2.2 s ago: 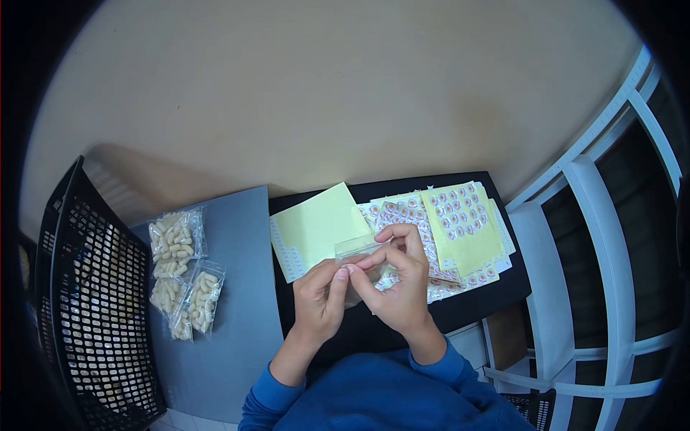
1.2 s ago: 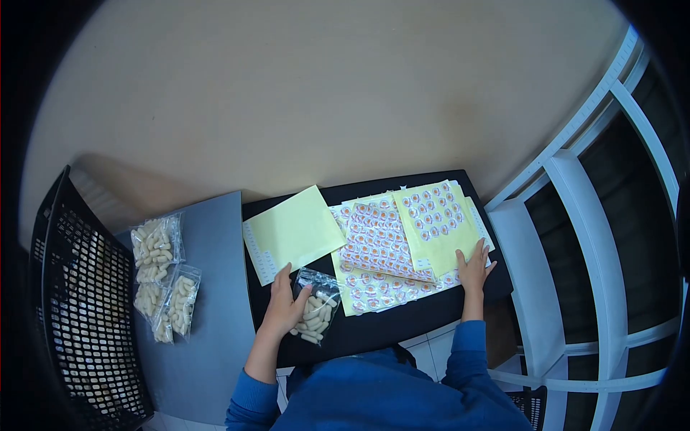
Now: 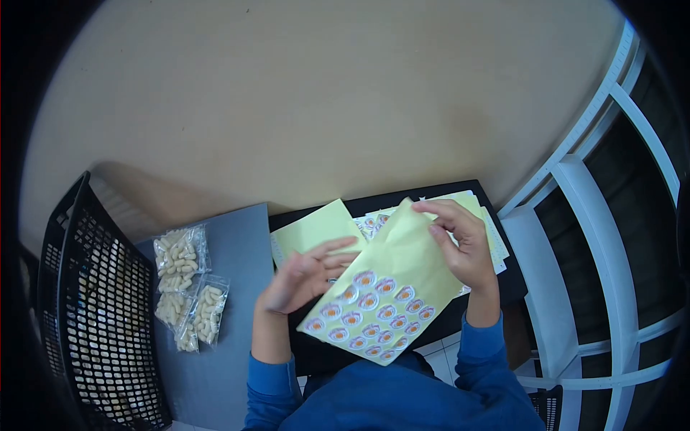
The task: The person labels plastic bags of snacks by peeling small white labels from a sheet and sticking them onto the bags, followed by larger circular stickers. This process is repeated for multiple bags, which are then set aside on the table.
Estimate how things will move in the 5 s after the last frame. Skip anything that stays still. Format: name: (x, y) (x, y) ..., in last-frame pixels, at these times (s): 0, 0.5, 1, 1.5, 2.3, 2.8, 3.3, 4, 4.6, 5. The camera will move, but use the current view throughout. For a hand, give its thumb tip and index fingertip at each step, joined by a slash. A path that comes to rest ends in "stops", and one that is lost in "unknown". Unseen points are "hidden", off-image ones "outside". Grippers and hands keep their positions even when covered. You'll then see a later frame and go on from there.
clear zip bag of white snacks: (314, 340) (314, 340) (314, 340) (314, 340) hidden hidden hidden hidden (343, 313) (336, 302)
half-used yellow sheet of round stickers: (386, 286) (346, 250) (322, 237) (327, 247) (329, 269) (336, 270) (329, 269) (327, 288) (482, 211) (465, 232)
left hand: (294, 249)/(356, 240) (320, 259)/(330, 246) (322, 275)/(324, 249) (326, 285)/(336, 263) (321, 289)/(340, 264) (309, 265)/(328, 270) (298, 259)/(320, 271) (315, 287)/(329, 298) (351, 319)/(322, 292) (345, 307)/(321, 276)
right hand: (436, 225)/(426, 202) (453, 233)/(447, 231) (353, 270)/(355, 249) (331, 275)/(313, 261) (343, 271)/(332, 263) (339, 283)/(326, 274) (344, 288)/(329, 282) (388, 235)/(441, 177) (496, 249)/(527, 246) (487, 254)/(519, 245)

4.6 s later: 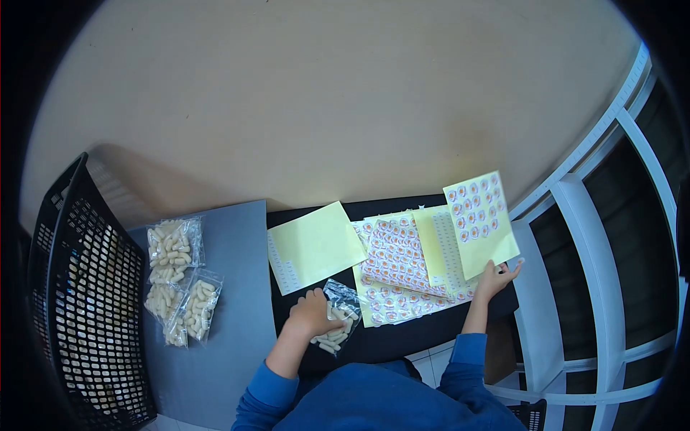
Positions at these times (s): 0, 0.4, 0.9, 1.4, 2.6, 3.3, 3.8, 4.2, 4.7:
clear zip bag of white snacks: (337, 318) (332, 306) (311, 247) (300, 256) (307, 257) (299, 260) (304, 263) (314, 265) (311, 269)
half-used yellow sheet of round stickers: (481, 224) (463, 244) stops
left hand: (345, 324)/(317, 294) (340, 311)/(317, 279) (335, 264)/(290, 213) (336, 286)/(284, 216) (305, 260)/(308, 221) (311, 261)/(306, 223) (323, 278)/(306, 226) (330, 282)/(311, 229) (316, 266)/(316, 239)
right hand: (492, 262)/(522, 261) (482, 267)/(515, 261) (342, 289)/(412, 232) (345, 276)/(427, 215) (340, 258)/(343, 253) (334, 254)/(339, 249) (327, 256)/(338, 215) (327, 254)/(342, 214) (329, 275)/(338, 216)

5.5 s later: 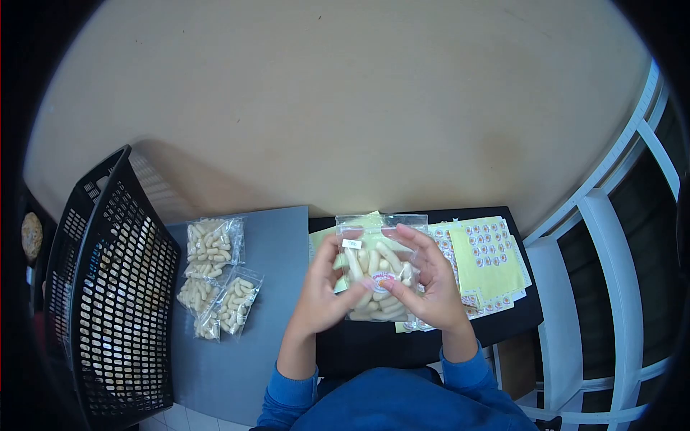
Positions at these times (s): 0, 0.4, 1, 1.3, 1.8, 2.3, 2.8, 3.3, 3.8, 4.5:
clear zip bag of white snacks: (379, 269) (378, 284) (512, 305) (556, 423) hidden hidden hidden hidden hidden hidden
clear zip bag of white snacks: (237, 304) (237, 304) (237, 304) (237, 304) (242, 298) (278, 305) (374, 305) (369, 287) (377, 292) (370, 298)
left hand: (365, 272)/(357, 234) (345, 254)/(327, 222) (320, 247)/(295, 209) (251, 291)/(222, 271) (257, 317)/(232, 291) (285, 315)/(265, 288) (360, 305)/(385, 277) (373, 273)/(356, 253) (383, 285)/(364, 263) (378, 282)/(342, 234)
right hand: (387, 282)/(400, 228) (387, 295)/(392, 243) (525, 306)/(550, 294) (580, 396)/(582, 402) (571, 386)/(575, 387) (535, 349)/(536, 347) (414, 284)/(414, 246) (401, 271)/(401, 261) (394, 283)/(399, 277) (390, 282)/(397, 277)

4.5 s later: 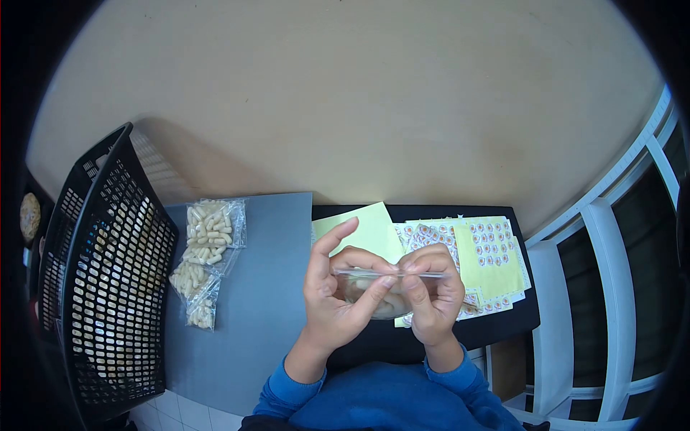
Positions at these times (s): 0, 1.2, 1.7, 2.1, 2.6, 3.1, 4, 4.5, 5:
clear zip bag of white snacks: (383, 293) (369, 301) (366, 312) stops
yellow sheet of small white labels: (362, 237) (362, 237) (362, 237) (365, 238) (379, 248) (342, 212) (354, 211) (354, 212) (366, 214)
left hand: (390, 276)/(356, 223) (332, 249)/(312, 207) (310, 247)/(304, 213) (317, 244)/(314, 255) (341, 259)/(350, 236) (336, 240)/(345, 228) (360, 242)/(368, 228) (363, 243)/(371, 231) (328, 228)/(324, 210)
right hand: (402, 277)/(410, 273) (397, 265)/(388, 269) (395, 265)/(385, 242) (410, 240)/(404, 230) (444, 256)/(453, 253) (407, 258)/(419, 233) (376, 251)/(380, 239) (378, 252)/(381, 249) (424, 239)/(453, 206)

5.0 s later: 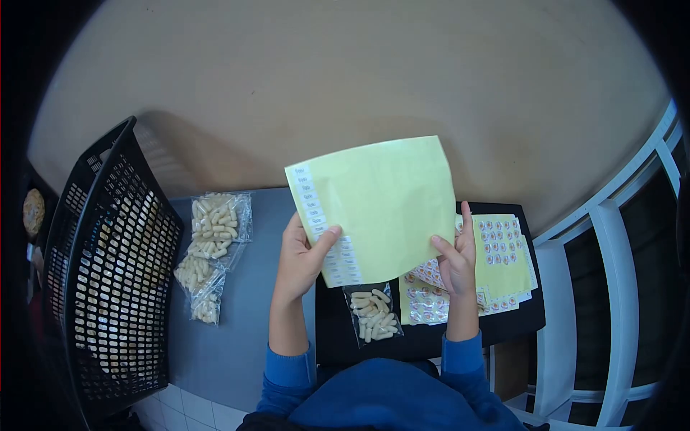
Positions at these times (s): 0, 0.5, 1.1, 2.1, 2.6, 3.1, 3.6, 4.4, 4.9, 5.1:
clear zip bag of white snacks: (373, 312) (373, 312) (372, 304) (373, 319) (374, 318) (381, 326) stops
yellow sheet of small white labels: (375, 210) (380, 229) (380, 229) (380, 229) (385, 217) (331, 279) (379, 244) (389, 236) (378, 237) (349, 234)
left hand: (336, 225)/(332, 206) (342, 232)/(293, 191) (338, 234)/(311, 199) (374, 305)/(363, 289) (369, 303)/(358, 289) (316, 301)/(322, 294) (374, 277)/(378, 266) (391, 282)/(403, 267) (373, 283)/(380, 271) (338, 262)/(336, 247)
right hand: (434, 237)/(463, 204) (410, 244)/(455, 233) (391, 281)/(418, 246) (390, 260)/(386, 250) (440, 231)/(439, 226) (376, 324)/(374, 309) (394, 286)/(405, 261) (408, 269)/(414, 252) (401, 279)/(409, 272) (385, 307)/(393, 300)

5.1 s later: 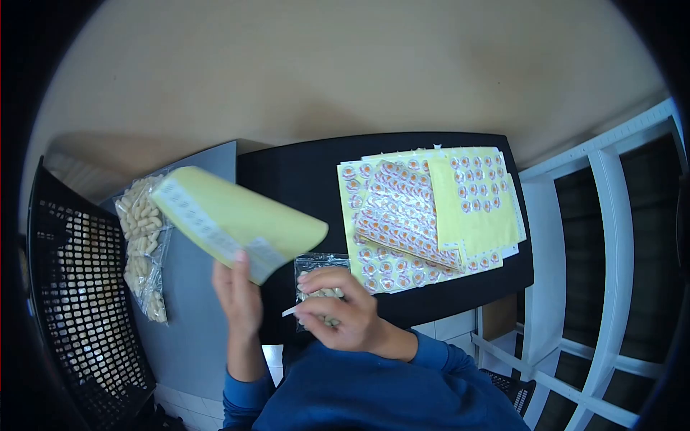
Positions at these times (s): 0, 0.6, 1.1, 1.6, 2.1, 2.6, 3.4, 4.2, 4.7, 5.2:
clear zip bag of white snacks: (321, 291) (321, 291) (321, 291) (321, 291) (349, 323) (386, 344) (417, 336) (324, 291) (312, 287) (317, 288)
yellow sheet of small white labels: (237, 221) (272, 195) (278, 191) (290, 211) (295, 200) stops
folded sheet full of round stickers: (401, 212) (401, 212) (401, 212) (401, 212) (401, 212) (401, 212) (401, 212) (401, 212) (404, 210) (430, 193)
left hand: (237, 256)/(236, 233) (268, 214)/(251, 195) (284, 210)/(251, 186) (317, 253)/(302, 221) (333, 293)/(330, 257) (384, 327)/(390, 317) (414, 316)/(437, 312) (315, 278)/(327, 267) (296, 266)/(305, 254) (296, 261)/(311, 254)
right hand: (300, 312)/(305, 307) (356, 333)/(354, 320) (371, 357)/(378, 339) (380, 366)/(391, 346) (386, 354)/(424, 326) (402, 346)/(464, 316) (430, 331)/(433, 330) (415, 273)/(429, 262) (408, 255)/(408, 251) (451, 233)/(451, 227)

